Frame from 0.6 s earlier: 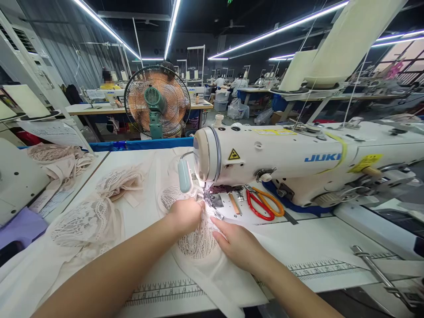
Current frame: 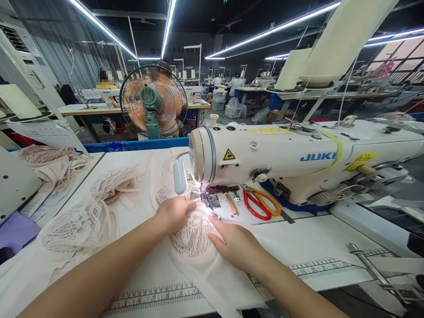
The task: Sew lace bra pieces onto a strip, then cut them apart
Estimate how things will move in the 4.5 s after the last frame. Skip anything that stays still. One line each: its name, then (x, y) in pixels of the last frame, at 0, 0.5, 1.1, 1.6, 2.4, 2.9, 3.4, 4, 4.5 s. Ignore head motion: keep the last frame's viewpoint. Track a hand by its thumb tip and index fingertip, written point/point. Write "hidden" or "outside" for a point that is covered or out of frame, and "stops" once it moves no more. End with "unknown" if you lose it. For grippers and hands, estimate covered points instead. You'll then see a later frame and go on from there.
pale pink lace bra piece: (191, 231) (189, 224) (187, 215) (190, 202) (194, 194) (191, 188) (187, 177) (179, 172) (173, 168)
left hand: (190, 207)/(194, 210) (185, 201)/(189, 203) (181, 235)/(181, 195) (179, 211)/(178, 182) (214, 273)/(217, 246) (214, 269)/(216, 241) (214, 256)/(217, 238) (203, 229)/(208, 227) (197, 215)/(204, 213)
right hand: (213, 233)/(209, 216) (222, 237)/(213, 230) (220, 234)/(209, 223) (213, 225)/(208, 209) (246, 274)/(226, 269) (240, 261)/(227, 260) (231, 243)/(224, 245) (219, 232)/(211, 220) (215, 229)/(208, 211)

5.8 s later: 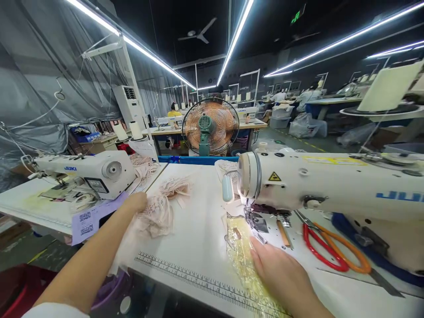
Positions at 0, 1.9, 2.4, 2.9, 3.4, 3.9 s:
pale pink lace bra piece: (154, 212) hidden (236, 317) (214, 292) outside outside

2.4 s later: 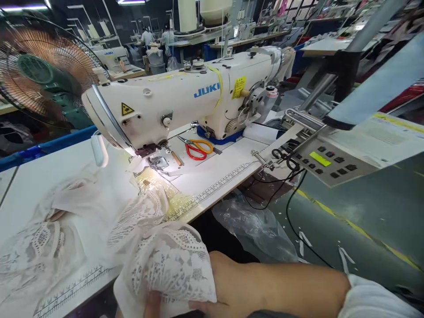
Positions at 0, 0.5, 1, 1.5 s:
pale pink lace bra piece: (159, 252) (136, 257) (163, 252) (160, 247)
right hand: (191, 305)/(183, 306) (203, 298)/(198, 277) (168, 225)/(182, 224) (171, 230)/(182, 228)

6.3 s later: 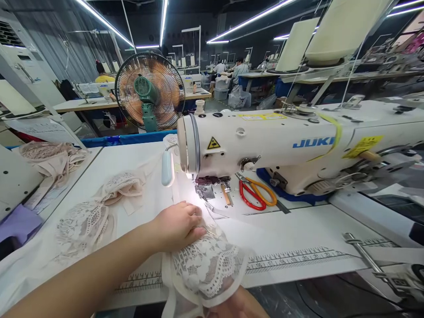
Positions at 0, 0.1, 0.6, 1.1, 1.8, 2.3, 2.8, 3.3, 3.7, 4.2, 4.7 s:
pale pink lace bra piece: (202, 267) (200, 266) (185, 249) (178, 242) (173, 234) (170, 243) (167, 244) (166, 231) (167, 223) (165, 220) (172, 235)
left hand: (204, 231)/(199, 232) (205, 229)/(198, 232) (201, 216)/(198, 215) (199, 213)/(196, 206) (193, 220)/(192, 194) (191, 242)/(205, 230) (196, 241)/(204, 227) (192, 214)/(200, 212) (187, 203)/(196, 201) (184, 194)/(188, 192) (169, 199)/(163, 198)

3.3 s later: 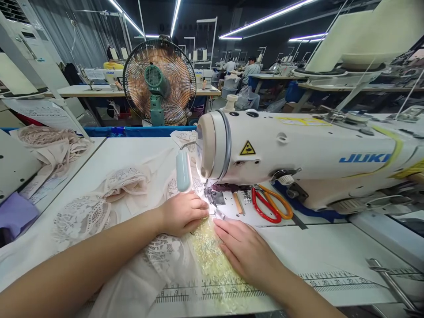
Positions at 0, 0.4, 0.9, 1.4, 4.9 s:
pale pink lace bra piece: (182, 142) (182, 142) (182, 142) (182, 142) (157, 148)
pale pink lace bra piece: (172, 237) (173, 227) (171, 224) (177, 240) hidden
left hand: (202, 221)/(210, 218) (196, 207)/(205, 205) (194, 197)/(197, 195) (176, 201)/(169, 199) (149, 163)/(147, 162)

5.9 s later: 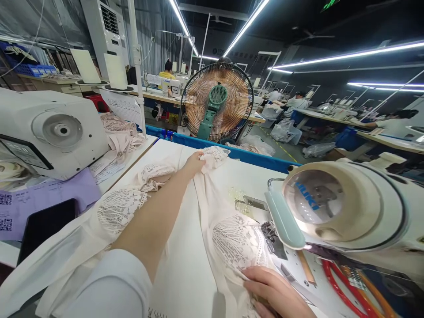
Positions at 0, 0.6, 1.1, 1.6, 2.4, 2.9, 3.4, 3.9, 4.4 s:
pale pink lace bra piece: hidden outside (267, 304) (254, 287) (253, 284) (253, 278) (254, 279) (253, 276) (252, 269)
left hand: (208, 156)/(206, 154) (286, 275)/(278, 262) (279, 287)/(277, 283) (248, 249)/(267, 233) (269, 281)/(271, 259) (274, 275)/(269, 249) (278, 279)/(272, 251) (274, 274)/(270, 247) (265, 263)/(262, 244)

